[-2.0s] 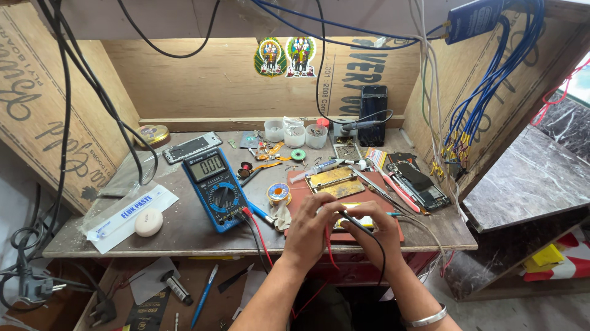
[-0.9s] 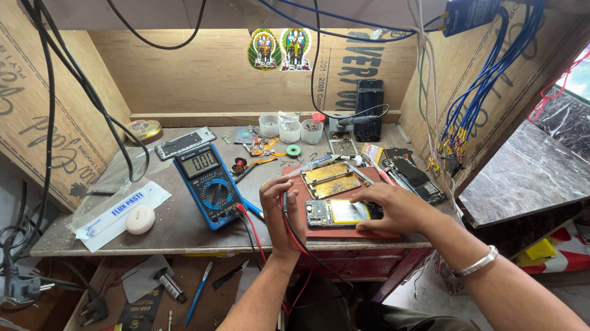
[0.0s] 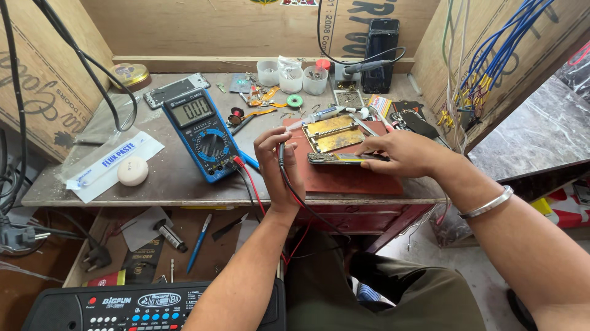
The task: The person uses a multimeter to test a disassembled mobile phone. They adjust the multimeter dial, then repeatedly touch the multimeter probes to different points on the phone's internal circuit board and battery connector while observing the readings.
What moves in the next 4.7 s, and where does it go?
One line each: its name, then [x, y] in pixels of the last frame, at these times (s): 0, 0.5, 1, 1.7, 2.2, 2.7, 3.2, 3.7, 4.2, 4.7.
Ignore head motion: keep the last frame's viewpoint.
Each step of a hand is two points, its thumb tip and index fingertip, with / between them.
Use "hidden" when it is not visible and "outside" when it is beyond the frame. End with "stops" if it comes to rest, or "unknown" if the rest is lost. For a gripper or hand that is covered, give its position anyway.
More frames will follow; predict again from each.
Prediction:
opened smartphone with exposed battery: [345, 159] [343, 147] [344, 143] [345, 142] [339, 142] [338, 145] [341, 152] [342, 171] stops
right hand: [365, 167]/[360, 156] [363, 140]/[369, 146] [352, 129]/[351, 131] [368, 107]/[364, 107] [347, 156]/[342, 120] [348, 159]/[345, 127] [349, 156]/[351, 140] [363, 182]/[357, 167] [353, 187]/[353, 169] [345, 187]/[340, 158]

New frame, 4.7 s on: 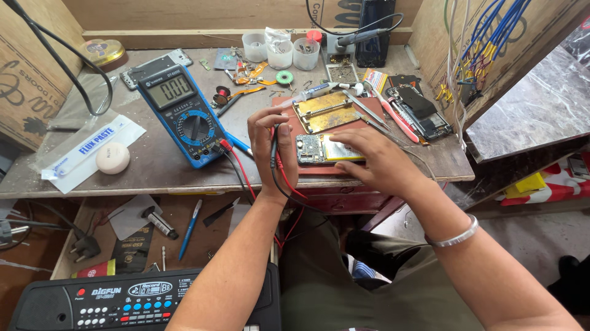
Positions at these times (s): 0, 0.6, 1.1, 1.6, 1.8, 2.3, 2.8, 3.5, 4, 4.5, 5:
red and black multimeter probes: [275, 144] [276, 145] [276, 147] [276, 148] [276, 147] [279, 142] [289, 143] [283, 140] [279, 140] [282, 141] [297, 154]
charging cable with teal plug: [405, 132] [405, 132] [405, 132] [405, 132] [405, 132] [392, 140] [386, 144] stops
left hand: [283, 124]/[285, 120] [286, 125]/[287, 120] [286, 125]/[287, 122] [286, 127]/[287, 123] [285, 126]/[288, 122] [289, 125]/[287, 118] [300, 124]/[294, 119] [291, 123]/[290, 120] [287, 124]/[284, 118] [293, 126]/[289, 119] [307, 141]/[303, 129]
right hand: [338, 168]/[334, 138] [328, 171]/[313, 149] [327, 169]/[310, 137] [328, 158]/[319, 140] [327, 162]/[320, 142] [376, 147]/[371, 127] [385, 150]/[383, 145] [384, 151]/[383, 142] [353, 163]/[348, 156] [348, 173]/[344, 168] [345, 171]/[343, 166]

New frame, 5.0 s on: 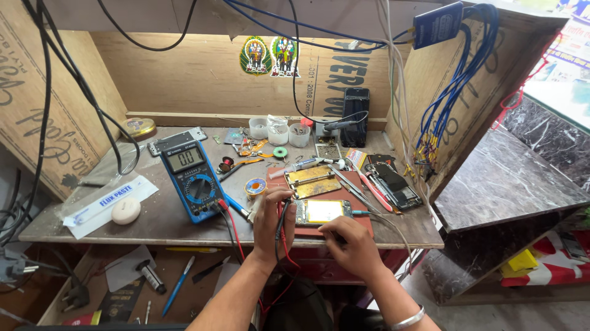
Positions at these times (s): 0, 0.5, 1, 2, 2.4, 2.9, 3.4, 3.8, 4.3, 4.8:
red and black multimeter probes: [282, 214] [281, 228] [284, 241] [275, 240] [275, 239] [277, 244] stops
left hand: [291, 204]/[288, 193] [291, 215]/[284, 206] [296, 227]/[290, 217] [285, 231]/[284, 221] [284, 232]/[284, 220] [287, 233]/[286, 226] [291, 235]/[289, 229] stops
right hand: [327, 234]/[324, 229] [330, 236]/[327, 231] [329, 236]/[327, 232] [328, 232]/[327, 227] [315, 221]/[314, 216] [304, 228]/[301, 222] stops

